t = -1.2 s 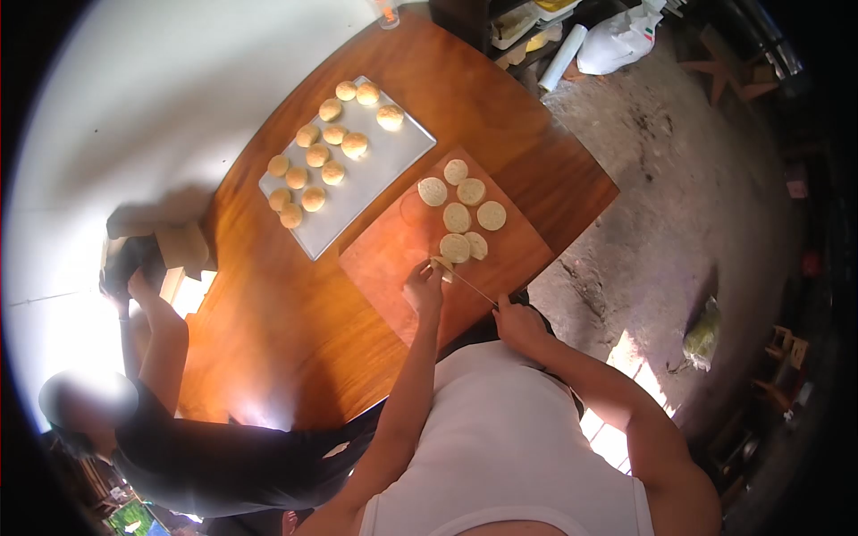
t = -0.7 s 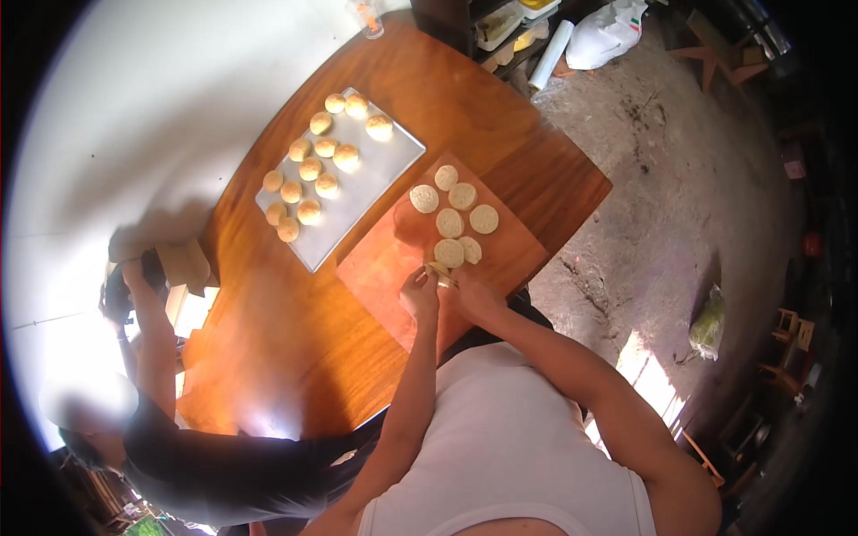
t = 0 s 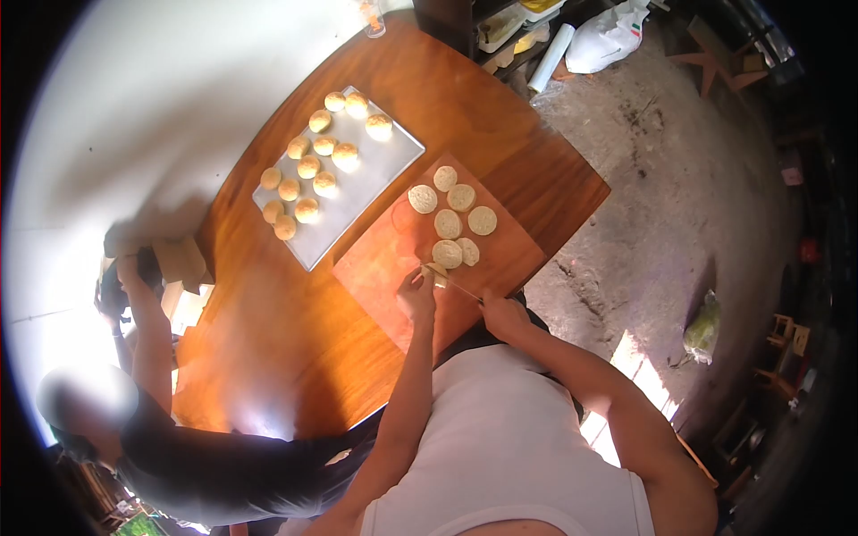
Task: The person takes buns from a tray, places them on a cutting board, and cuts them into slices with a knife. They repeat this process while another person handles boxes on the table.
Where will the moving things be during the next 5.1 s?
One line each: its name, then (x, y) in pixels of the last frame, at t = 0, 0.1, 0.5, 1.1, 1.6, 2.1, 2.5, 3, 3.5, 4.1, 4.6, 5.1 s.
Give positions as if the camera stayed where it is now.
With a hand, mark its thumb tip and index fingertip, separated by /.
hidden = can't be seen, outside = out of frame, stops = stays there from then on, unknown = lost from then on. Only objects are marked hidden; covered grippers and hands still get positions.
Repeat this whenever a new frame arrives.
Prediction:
knife with black handle: (463, 289) (466, 291) (484, 300) (501, 294) (514, 280) (546, 257) (549, 255) (553, 252) (534, 243) (538, 248) (543, 251) (537, 245)
cut bun slice: (432, 276) (433, 277) (430, 278) (419, 296) (412, 281) (508, 261) (513, 247) (507, 239) stops
small cut bun slice: (438, 269) (439, 270) (439, 271) (437, 270) (437, 270) (437, 270) (437, 270) (437, 270) (431, 274) (501, 282) (494, 266) (496, 266)
left hand: (429, 271)/(421, 266) (428, 272)/(420, 267) (425, 279)/(417, 270) (421, 291)/(409, 284) (416, 272)/(408, 266) (510, 262)/(506, 249) (513, 243)/(516, 231) (431, 251)/(434, 236) (439, 276)/(432, 267) (499, 281)/(495, 278) (494, 272)/(491, 276) (443, 251)/(428, 253)
right hand: (478, 303)/(486, 298) (482, 307)/(491, 302) (507, 317)/(516, 312) (525, 321)/(535, 315) (534, 309)/(542, 305) (560, 295)/(567, 296) unknown

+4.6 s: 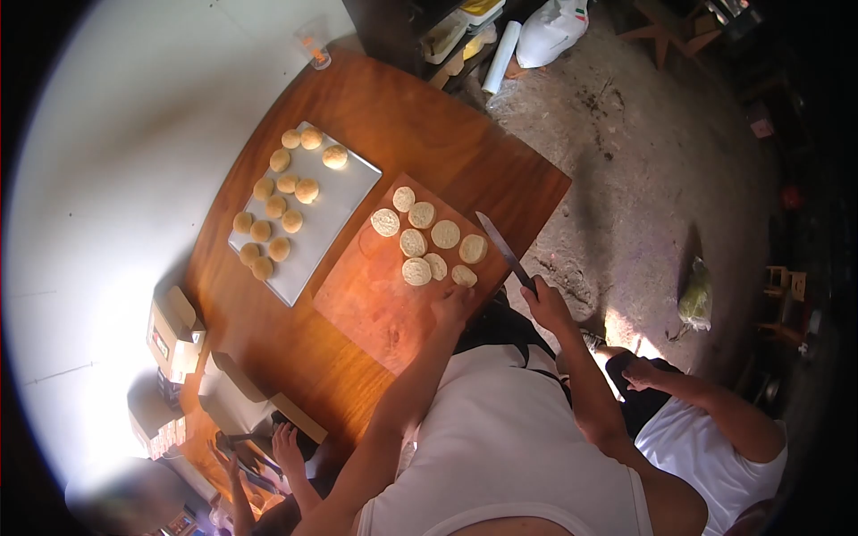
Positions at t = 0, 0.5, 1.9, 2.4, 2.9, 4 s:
knife with black handle: (508, 255) (501, 250) (491, 246) (485, 231) (475, 222) (474, 235)
large round bun slice: (417, 271) (418, 271) (365, 241) stops
left hand: (465, 282)/(463, 286) (412, 270)/(398, 273) (361, 247)/(360, 255) (298, 225)/(283, 215) (301, 223)/(280, 211) (333, 162)/(331, 142)
right hand: (523, 288)/(533, 291) (519, 285)/(529, 285) (510, 281)/(518, 279) (507, 262)/(516, 254) (498, 254)/(508, 248) (494, 262)/(505, 257)

